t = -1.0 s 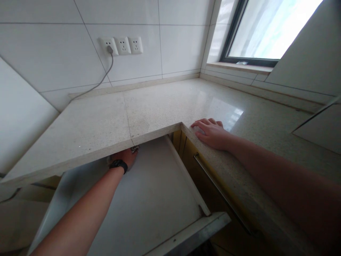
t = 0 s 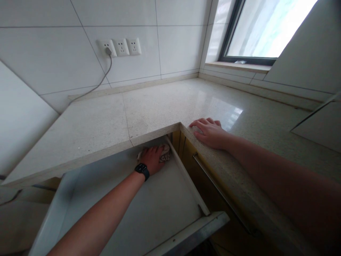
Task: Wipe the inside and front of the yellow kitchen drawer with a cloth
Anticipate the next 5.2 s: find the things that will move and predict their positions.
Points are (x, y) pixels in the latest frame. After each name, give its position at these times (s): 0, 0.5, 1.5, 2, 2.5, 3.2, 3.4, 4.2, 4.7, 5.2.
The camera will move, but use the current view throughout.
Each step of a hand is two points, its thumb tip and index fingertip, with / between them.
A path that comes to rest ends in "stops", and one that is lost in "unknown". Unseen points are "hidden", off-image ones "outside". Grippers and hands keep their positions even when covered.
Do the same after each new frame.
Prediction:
patterned beige and brown cloth: (158, 154) (160, 154) (171, 178) (158, 146) (157, 147) (170, 167) (172, 148) (193, 183) (173, 149) (170, 145)
left hand: (164, 160)/(164, 146) (166, 157)/(166, 147) (175, 187)/(183, 173) (162, 147)/(162, 138) (162, 151)/(165, 140) (173, 173)/(177, 159) (174, 156)/(179, 143) (200, 195)/(199, 174) (177, 156)/(176, 145) (174, 145)/(172, 138)

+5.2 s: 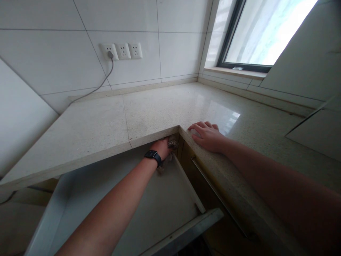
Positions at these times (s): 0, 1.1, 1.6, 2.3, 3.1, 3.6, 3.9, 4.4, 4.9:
patterned beige and brown cloth: (169, 148) (178, 180) (172, 150) (189, 186) (176, 153) (180, 163) (190, 184) (193, 189) (176, 152)
left hand: (173, 148)/(170, 141) (193, 176)/(182, 170) (185, 158)/(180, 151) (208, 205)/(197, 188) (183, 158)/(179, 151) (195, 174)/(185, 167) (212, 206)/(199, 190) (203, 197)/(196, 182) (185, 154)/(180, 148)

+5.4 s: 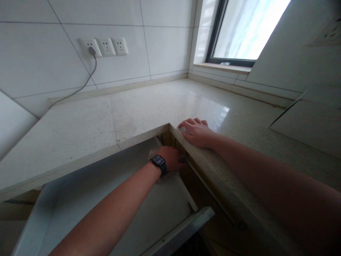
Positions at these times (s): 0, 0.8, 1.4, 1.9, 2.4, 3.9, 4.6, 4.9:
patterned beige and brown cloth: (168, 160) (184, 189) (173, 210) (154, 221) (164, 223) (146, 243) (131, 176) (125, 162)
left hand: (186, 163)/(176, 159) (192, 205)/(188, 185) (175, 230)/(180, 205) (150, 244)/(157, 227) (172, 229)/(172, 215) (152, 252)/(155, 237) (132, 174)/(136, 163) (128, 153)/(127, 145)

